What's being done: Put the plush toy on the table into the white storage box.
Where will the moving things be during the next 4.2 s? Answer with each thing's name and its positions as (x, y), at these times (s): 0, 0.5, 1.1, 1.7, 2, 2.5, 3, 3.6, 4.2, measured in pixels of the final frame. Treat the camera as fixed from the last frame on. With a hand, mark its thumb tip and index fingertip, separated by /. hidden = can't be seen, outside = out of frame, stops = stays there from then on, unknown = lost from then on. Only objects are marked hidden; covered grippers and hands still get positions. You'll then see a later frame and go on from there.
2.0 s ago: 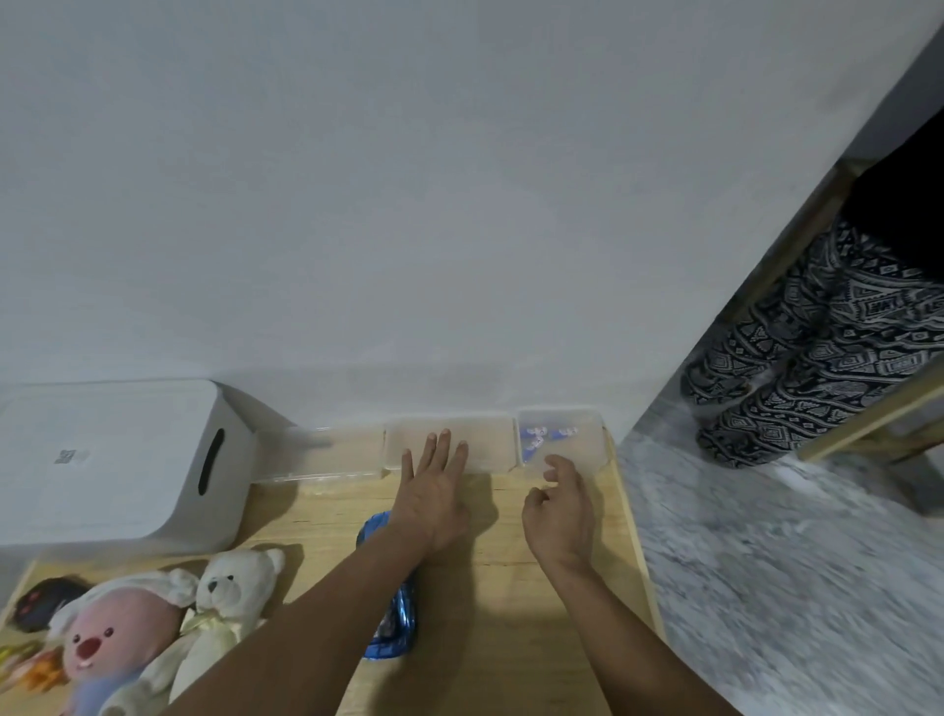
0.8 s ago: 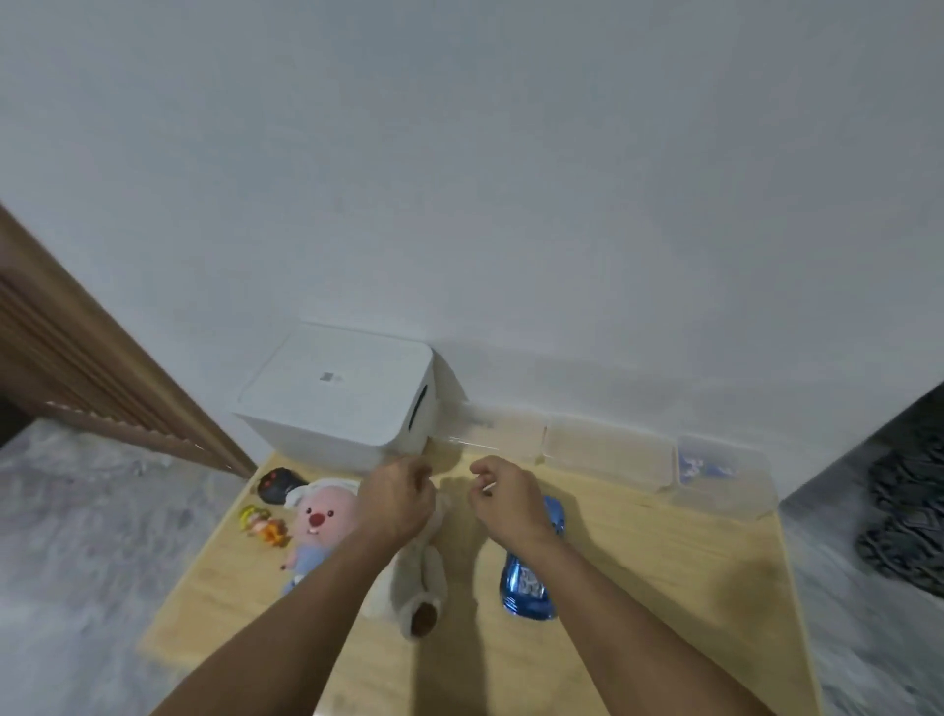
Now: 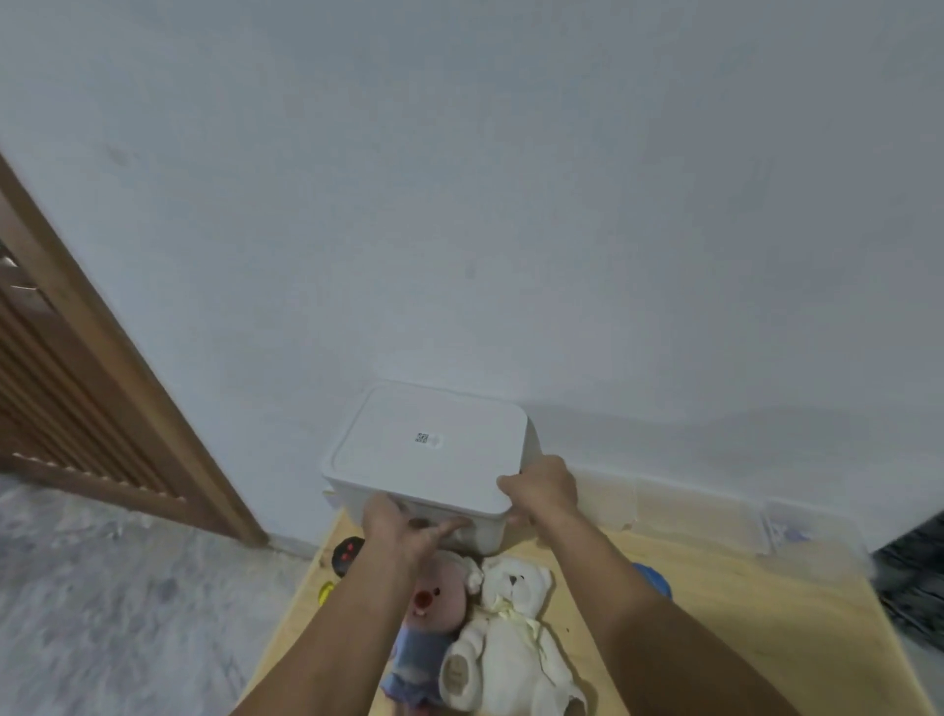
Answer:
white storage box lid: (428, 443) (425, 429) (428, 407) (605, 486) (760, 591) outside outside outside outside
left hand: (404, 486)/(420, 470) (367, 473)/(387, 473) (321, 418)/(307, 425) (532, 477)/(518, 460) (689, 583)/(694, 577) outside outside (573, 592)/(564, 600) (458, 611)/(439, 554)
right hand: (506, 483)/(513, 486) (498, 458)/(510, 454) (503, 439)/(512, 414) (728, 565)/(719, 551) outside outside outside (667, 588)/(667, 591) (490, 609)/(525, 554)

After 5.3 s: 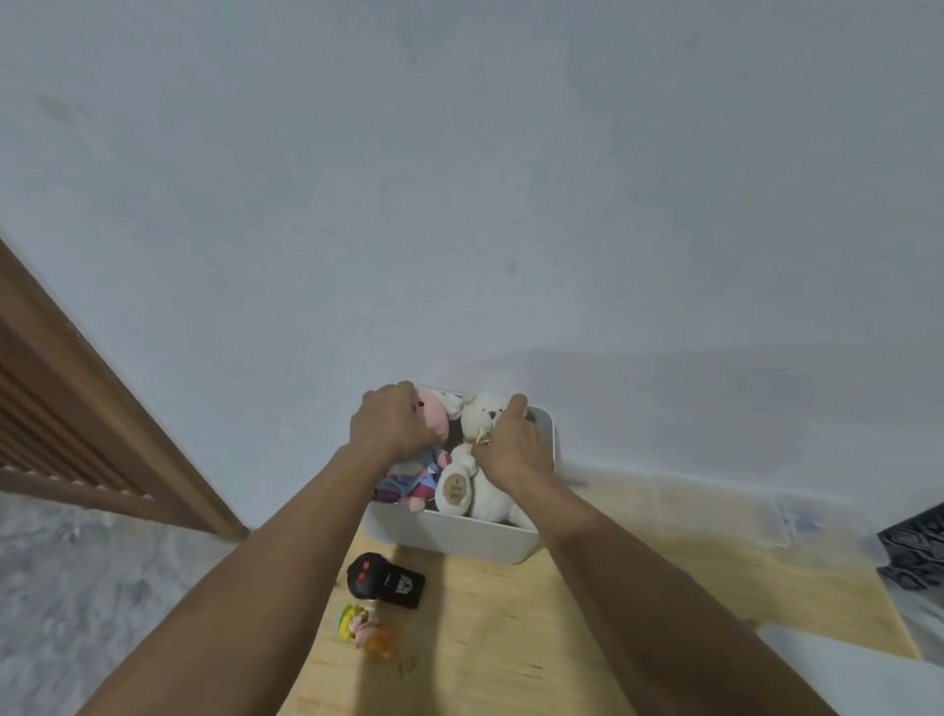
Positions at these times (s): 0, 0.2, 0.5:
pink plush toy in blue dress: (419, 446) (429, 453) (430, 465)
white teddy bear: (484, 461) (480, 472) (474, 482)
left hand: (442, 440)/(416, 411) (442, 454)/(420, 426) (432, 452)/(417, 434)
right hand: (478, 443)/(508, 411) (484, 459)/(505, 426) (476, 479)/(502, 449)

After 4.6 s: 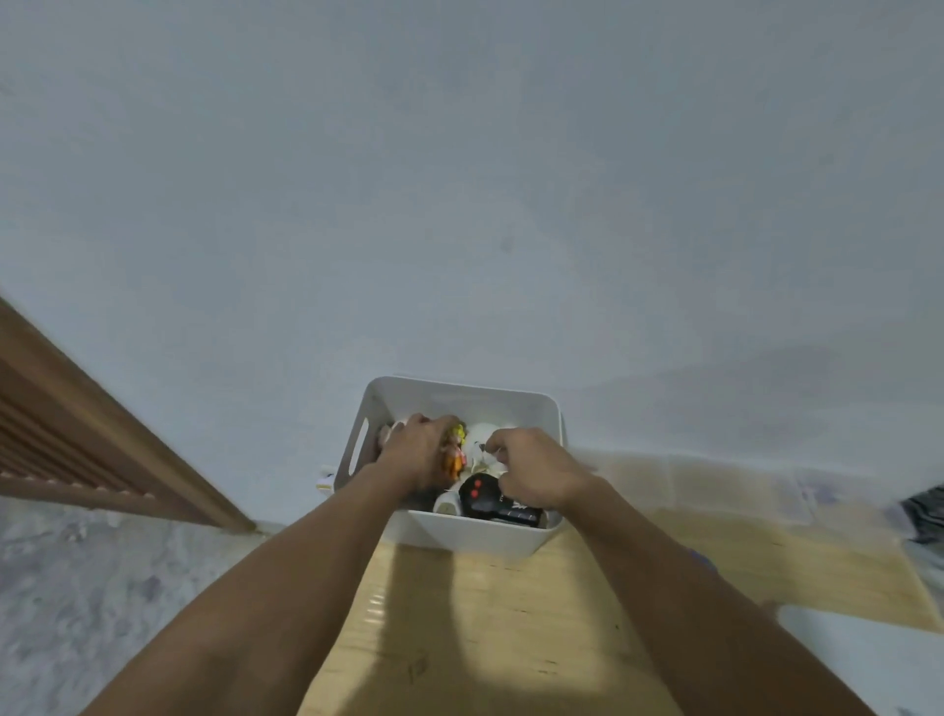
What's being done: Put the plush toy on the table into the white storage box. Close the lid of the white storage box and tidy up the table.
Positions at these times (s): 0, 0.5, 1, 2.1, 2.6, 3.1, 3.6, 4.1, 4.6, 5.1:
white storage box lid: (873, 658) (873, 658) (873, 658) outside (903, 589) (552, 465) (451, 451) stops
left hand: (459, 472)/(459, 427) (490, 433)/(482, 401) (731, 531)/(715, 520) (900, 666)/(814, 600) (734, 521)/(734, 527) (434, 424)/(439, 432) (366, 433)/(349, 436) (365, 425)/(366, 403) (426, 431)/(406, 387) (427, 432)/(410, 386)
right hand: (510, 478)/(487, 444) (568, 442)/(549, 433) (809, 535)/(794, 517) outside outside (645, 451)/(653, 455) (554, 454)/(556, 454) (546, 445)/(559, 419) (490, 440)/(515, 402) (486, 441)/(514, 399)

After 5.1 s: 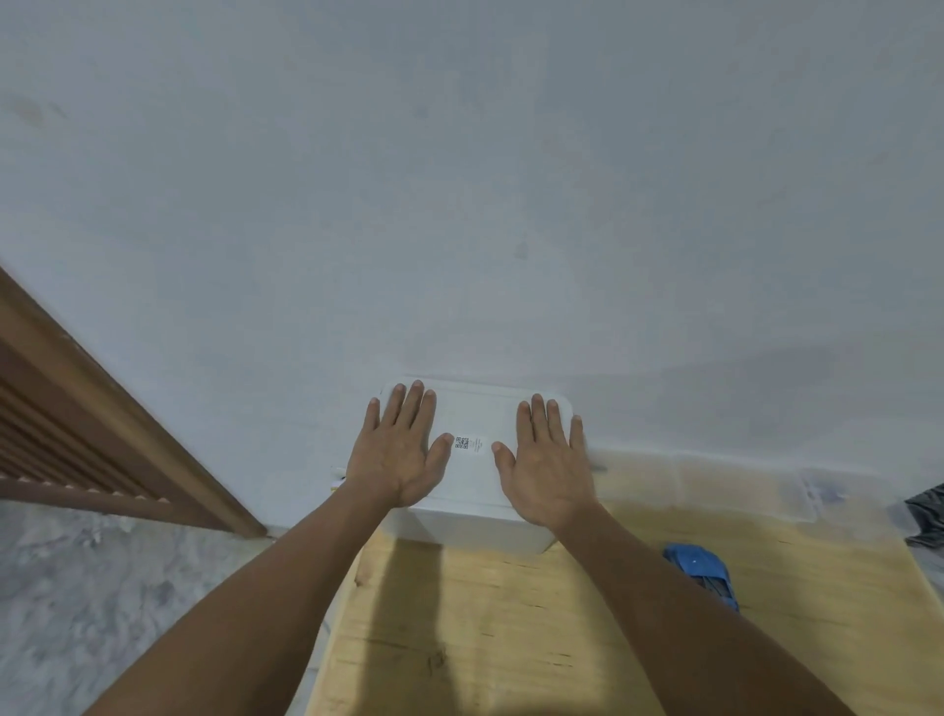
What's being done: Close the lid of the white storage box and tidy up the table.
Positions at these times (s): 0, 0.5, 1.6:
blue toy car: (702, 576) (702, 576) (674, 633)
left hand: (445, 431)/(427, 388) (446, 430)/(427, 397) (551, 679)/(521, 582)
right hand: (501, 440)/(528, 400) (526, 440)/(534, 410) (667, 657)/(675, 596)

